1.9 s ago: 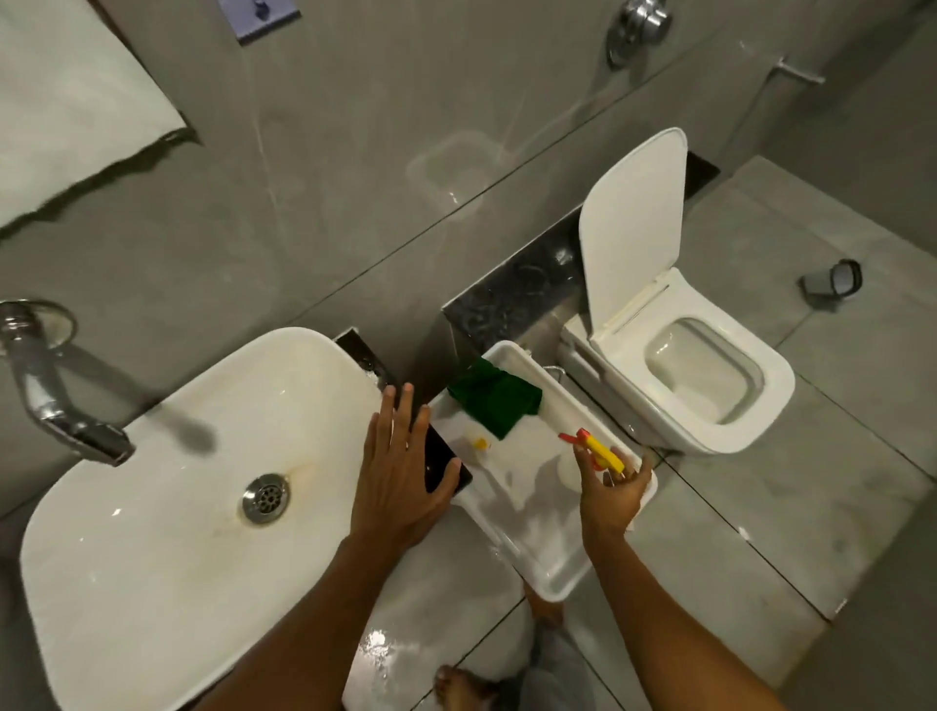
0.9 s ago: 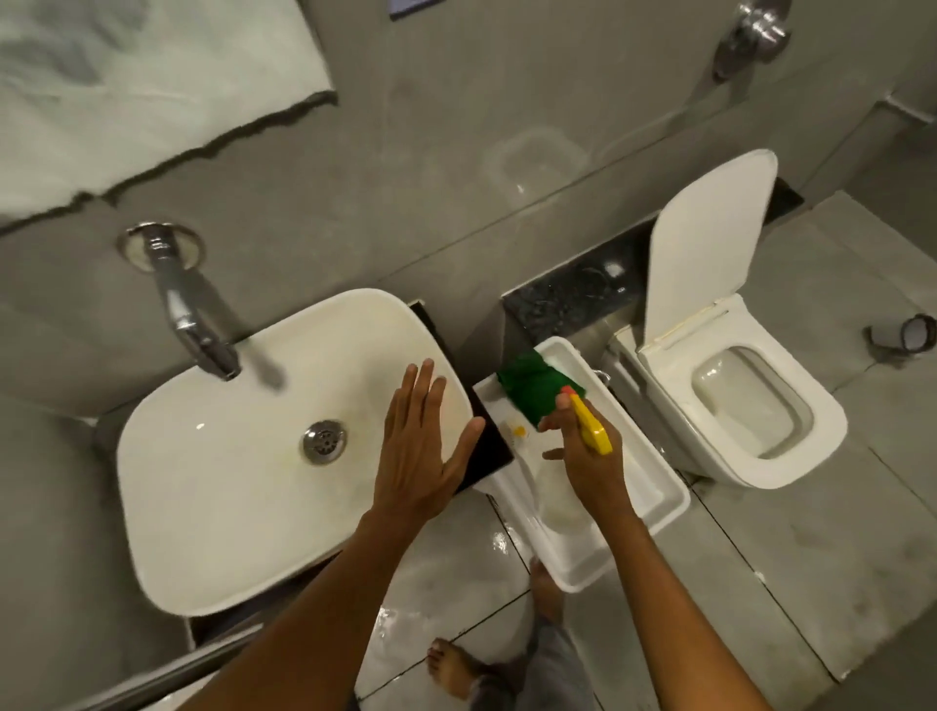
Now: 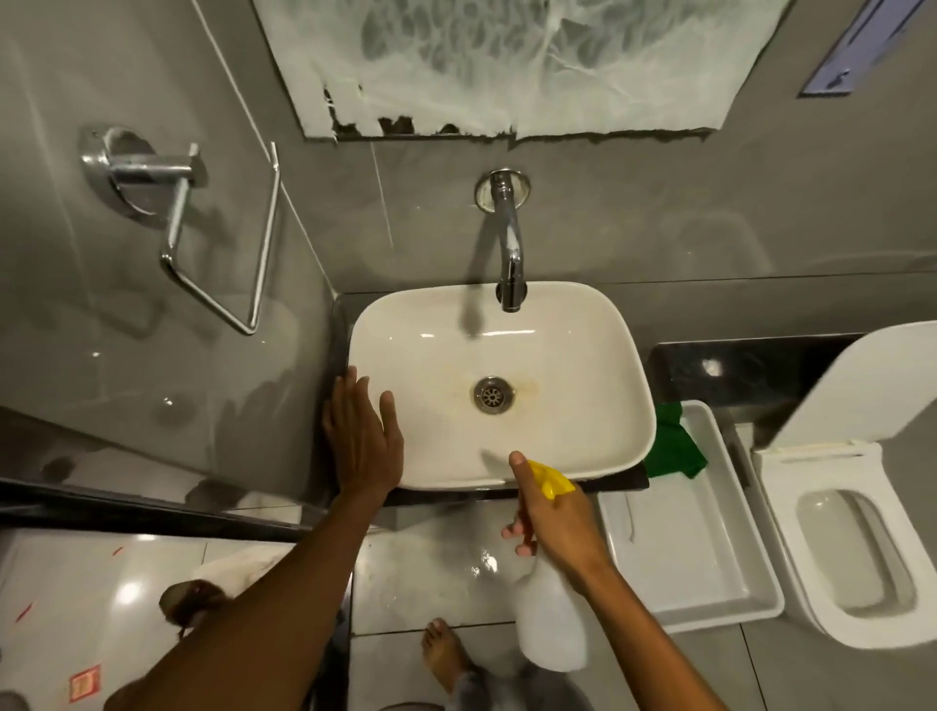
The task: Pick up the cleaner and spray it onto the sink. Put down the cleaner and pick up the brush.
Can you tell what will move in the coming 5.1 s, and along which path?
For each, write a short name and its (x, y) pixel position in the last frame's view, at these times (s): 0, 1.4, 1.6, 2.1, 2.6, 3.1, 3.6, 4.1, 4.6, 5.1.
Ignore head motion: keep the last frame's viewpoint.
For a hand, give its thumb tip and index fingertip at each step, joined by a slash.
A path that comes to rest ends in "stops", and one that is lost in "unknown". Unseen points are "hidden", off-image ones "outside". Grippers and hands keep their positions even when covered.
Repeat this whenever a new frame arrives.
white spray bottle with yellow and red trigger: (549, 579) (526, 592) (537, 579) (593, 596) (543, 617) (593, 577) (754, 556) (748, 524) (734, 542) (732, 541)
left hand: (383, 398)/(367, 383) (389, 397)/(370, 382) (390, 397)/(371, 384) (392, 398)/(371, 383) (391, 398)/(370, 385) (479, 411)/(451, 382) (690, 433)/(658, 385) (690, 431)/(665, 390) (697, 432)/(667, 392) (699, 431)/(668, 391)
right hand: (520, 452)/(515, 497) (515, 469)/(496, 504) (536, 454)/(515, 488) (623, 475)/(588, 508) (541, 492)/(519, 519) (597, 482)/(585, 469) (775, 500)/(772, 493) (746, 489)/(765, 478) (742, 512)/(753, 518) (652, 508)/(660, 518)

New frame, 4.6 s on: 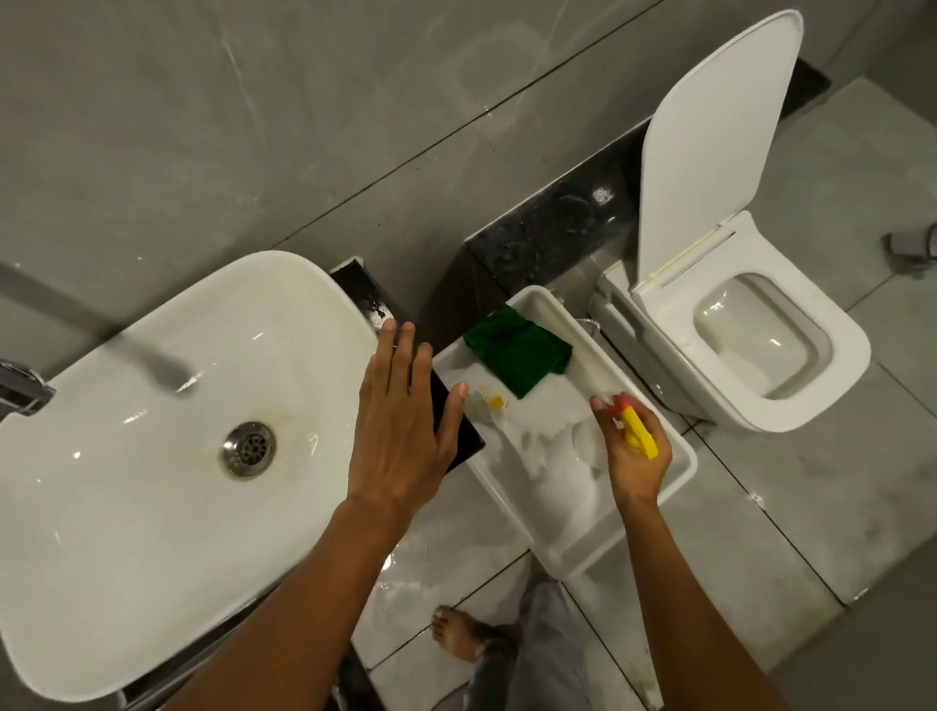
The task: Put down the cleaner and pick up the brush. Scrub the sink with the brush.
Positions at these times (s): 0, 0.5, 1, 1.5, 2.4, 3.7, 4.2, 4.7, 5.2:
white scrub brush with yellow tip: (511, 430) (511, 430) (514, 421) (515, 365) (296, 418) (367, 395) (255, 428) (263, 516) (247, 466)
left hand: (462, 381)/(421, 338) (462, 379)/(421, 336) (456, 380)/(419, 338) (406, 408)/(376, 358) (22, 564)/outside (17, 565)/outside (20, 564)/(0, 544) (20, 567)/(7, 543) outside
right hand: (600, 406)/(619, 399) (518, 445)/(537, 445) (518, 449)/(528, 444) (524, 399)/(508, 412) (256, 480)/(285, 461) (340, 439)/(363, 424) (201, 480)/(241, 465) (233, 558)/(252, 551) (200, 540)/(241, 538)

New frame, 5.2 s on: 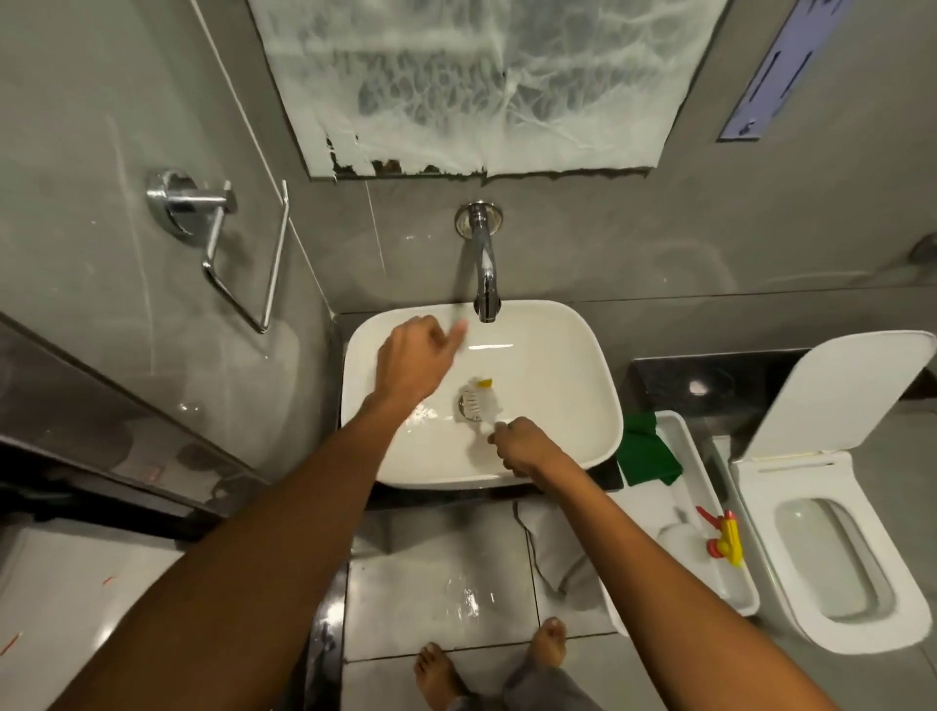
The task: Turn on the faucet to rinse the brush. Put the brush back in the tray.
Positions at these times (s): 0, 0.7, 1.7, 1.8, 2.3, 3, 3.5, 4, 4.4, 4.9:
white scrub brush with yellow tip: (488, 412) (506, 390) (495, 397) (490, 394) (497, 391) (499, 380) (498, 380) (568, 383) (686, 433) (622, 484)
left hand: (462, 321)/(441, 352) (507, 302)/(488, 314) (498, 304)/(492, 308) (493, 305)/(492, 309) (495, 303)/(491, 307) (501, 298)/(474, 299) (502, 301)/(474, 302) (530, 354)/(526, 370) (647, 405)/(621, 382) (642, 429)/(623, 392)
right hand: (501, 427)/(499, 444) (524, 410)/(525, 419) (508, 426)/(487, 430) (507, 423)/(495, 435) (506, 411)/(484, 414) (509, 395)/(508, 394) (509, 400)/(504, 410) (585, 402)/(576, 398) (696, 458)/(685, 458) (635, 498)/(628, 499)

